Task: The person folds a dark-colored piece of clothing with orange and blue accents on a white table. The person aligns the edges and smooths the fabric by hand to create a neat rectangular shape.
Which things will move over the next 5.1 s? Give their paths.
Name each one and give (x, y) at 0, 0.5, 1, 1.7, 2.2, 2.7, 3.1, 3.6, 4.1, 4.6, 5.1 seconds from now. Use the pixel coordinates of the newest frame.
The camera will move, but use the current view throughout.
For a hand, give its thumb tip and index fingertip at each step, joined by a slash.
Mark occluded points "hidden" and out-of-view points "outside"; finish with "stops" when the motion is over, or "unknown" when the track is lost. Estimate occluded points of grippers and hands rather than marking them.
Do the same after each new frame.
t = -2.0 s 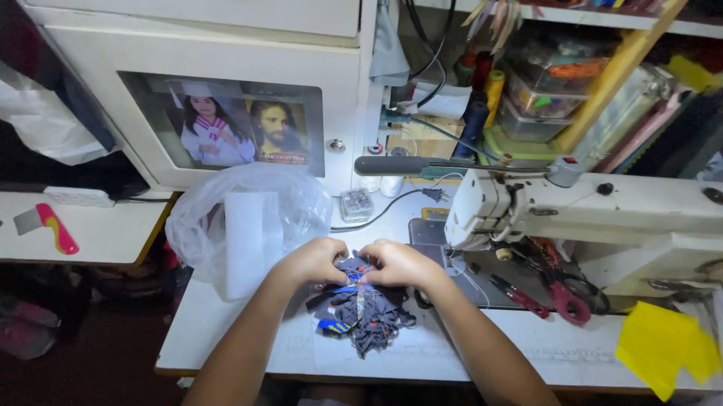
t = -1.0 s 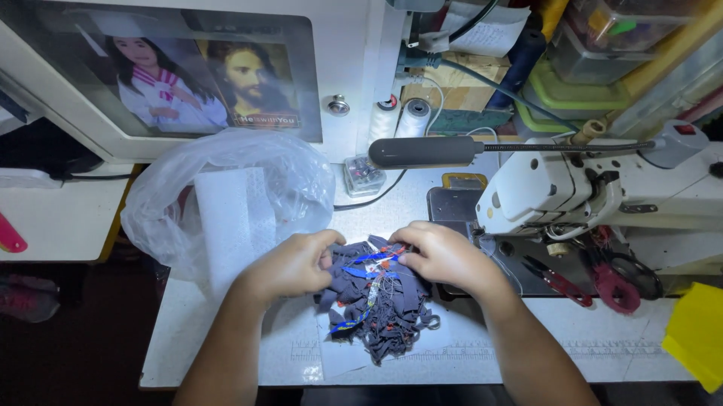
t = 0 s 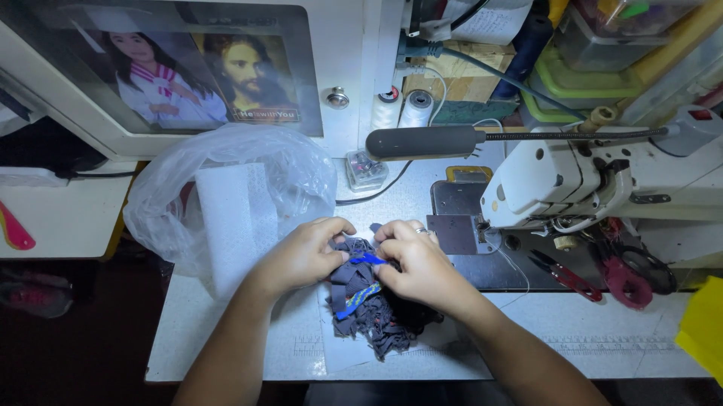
left hand: (341, 256)/(353, 234) (339, 261)/(351, 254) (356, 259)/(360, 239) (341, 279)/(358, 262) (339, 282)/(356, 260) (357, 285)/(362, 273) (349, 296)/(349, 274) (359, 268)/(348, 260) (365, 268)/(363, 250) (363, 261)/(373, 232) (352, 272)/(337, 264)
right hand: (378, 272)/(386, 268) (374, 276)/(384, 276) (380, 278)/(388, 273) (395, 297)/(379, 289) (392, 277)/(391, 272) (391, 293)/(392, 292) (396, 283)/(385, 277) (388, 266)/(380, 252) (383, 263)/(381, 262) (389, 256)/(386, 253) (389, 259)/(386, 246)

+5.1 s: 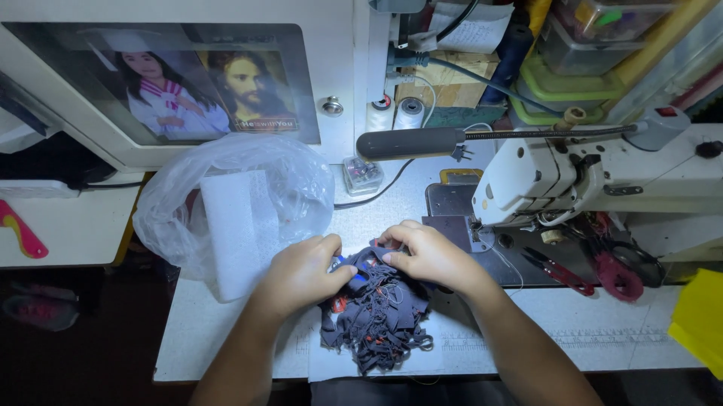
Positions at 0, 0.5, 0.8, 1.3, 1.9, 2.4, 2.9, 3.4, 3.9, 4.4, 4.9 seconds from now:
dark fabric bundle with orange and blue accents: (376, 308) (373, 309) (374, 311) (373, 312) (374, 310) (375, 305) (375, 308) (375, 312) (372, 293) stops
left hand: (349, 269)/(335, 263) (362, 249)/(366, 238) (363, 265)/(368, 240) (371, 262)/(370, 242) (369, 277)/(369, 266) (357, 257)/(362, 242) (340, 264)/(348, 268) (355, 267)/(359, 258) (352, 256)/(355, 240) (354, 252)/(363, 233) (325, 270)/(333, 251)
right hand: (385, 257)/(382, 245) (389, 258)/(388, 254) (385, 264)/(386, 259) (377, 259)/(369, 254) (379, 257)/(381, 257) (393, 256)/(385, 251) (400, 256)/(400, 257) (407, 264)/(401, 266) (398, 238)/(394, 237) (408, 256)/(408, 257) (413, 252)/(410, 256)

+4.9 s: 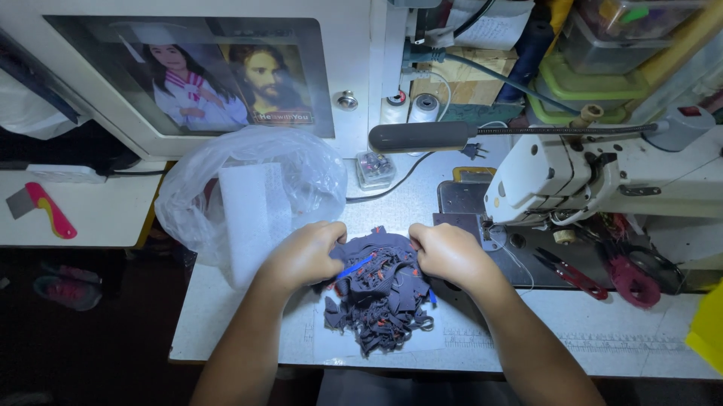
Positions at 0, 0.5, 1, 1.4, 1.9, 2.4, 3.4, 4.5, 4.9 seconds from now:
left hand: (335, 264)/(344, 245) (328, 264)/(339, 245) (334, 259)/(340, 240) (337, 275)/(350, 260) (342, 269)/(345, 252) (339, 272)/(347, 257) (358, 254)/(364, 244) (345, 252)/(353, 245) (367, 294)/(371, 282)
right hand: (423, 250)/(420, 253) (405, 253)/(403, 248) (374, 261)/(356, 251) (375, 259)/(348, 248) (378, 258)/(351, 251) (405, 274)/(392, 259) (429, 246)/(430, 254) (424, 253)/(425, 246) (414, 292)/(405, 286)

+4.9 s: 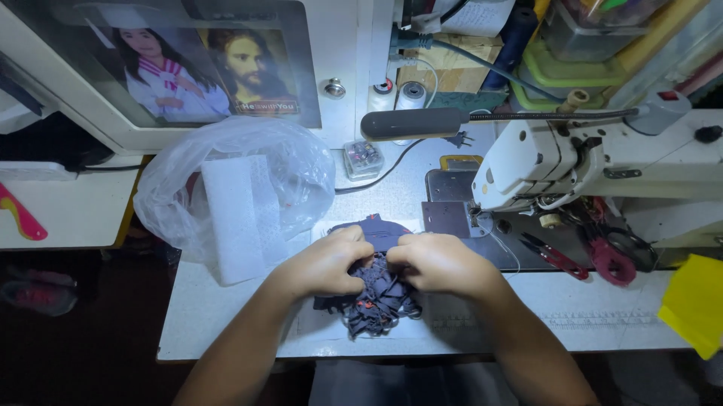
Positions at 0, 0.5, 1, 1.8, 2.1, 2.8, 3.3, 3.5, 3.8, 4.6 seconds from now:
dark fabric bundle with orange and blue accents: (373, 279) (379, 279) (376, 282) (367, 276) (363, 267) (351, 269) (361, 260) (356, 269) (363, 259) (360, 266)
left hand: (359, 282)/(363, 270) (381, 276)/(378, 254) (392, 272)/(385, 260) (354, 260)/(369, 247) (342, 254)/(358, 242) (327, 250)/(341, 237) (320, 236)/(336, 230) (317, 251)/(333, 238) (314, 258)/(326, 249) (312, 265)/(320, 253)
right hand: (405, 278)/(396, 272) (431, 284)/(415, 273) (421, 298)/(413, 278) (393, 273)/(394, 272) (364, 297)/(367, 301) (358, 272)/(357, 271) (337, 291)/(345, 297) (357, 295)/(358, 286) (334, 292)/(340, 291) (344, 315)/(330, 307)

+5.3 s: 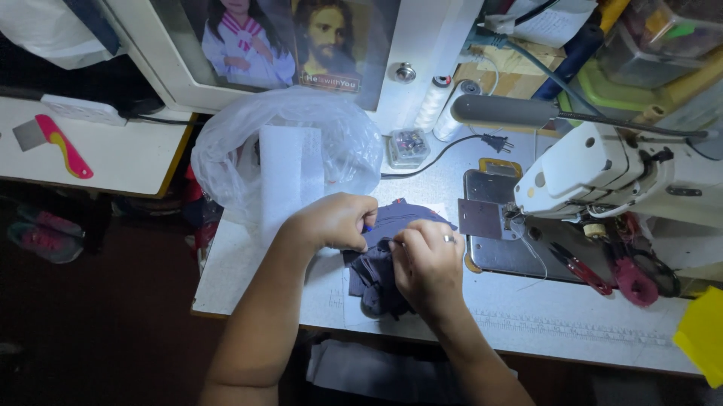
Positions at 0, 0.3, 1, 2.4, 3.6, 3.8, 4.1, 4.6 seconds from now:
dark fabric bundle with orange and blue accents: (390, 254) (405, 249) (404, 246) (406, 260) (408, 250) (403, 244) (397, 251) (392, 258)
left hand: (361, 251)/(368, 229) (352, 256)/(368, 238) (353, 238)/(368, 235) (391, 251)/(398, 239) (391, 251)/(389, 239) (381, 301)/(385, 284) (377, 300)/(367, 287) (372, 300)/(365, 278)
right hand: (396, 241)/(399, 243) (391, 284)/(388, 287) (373, 278)/(382, 279) (435, 270)/(433, 263) (409, 285)/(417, 282) (403, 284)/(406, 292) (416, 273)/(411, 259) (393, 271)/(399, 268)

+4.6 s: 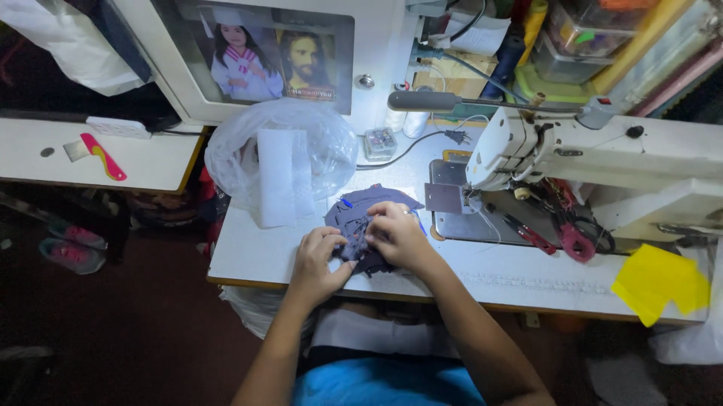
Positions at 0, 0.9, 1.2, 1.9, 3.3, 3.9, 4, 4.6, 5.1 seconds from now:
dark fabric bundle with orange and blue accents: (367, 229) (376, 223) (382, 225) (378, 228) (387, 233) (385, 232) (385, 234) (385, 229) (382, 229)
left hand: (352, 262)/(346, 244) (381, 262)/(380, 231) (377, 236)/(359, 205) (348, 220)/(342, 212) (383, 202)/(378, 189) (394, 220)/(380, 201) (395, 220)/(381, 201) (393, 218)/(379, 199) (372, 215)/(376, 200)
right hand: (369, 240)/(373, 236) (422, 237)/(413, 222) (408, 229)/(403, 211) (406, 207)/(410, 207) (403, 191)/(397, 186) (393, 183)/(397, 182) (393, 192)/(382, 182) (417, 175)/(418, 176) (404, 229)/(408, 226)

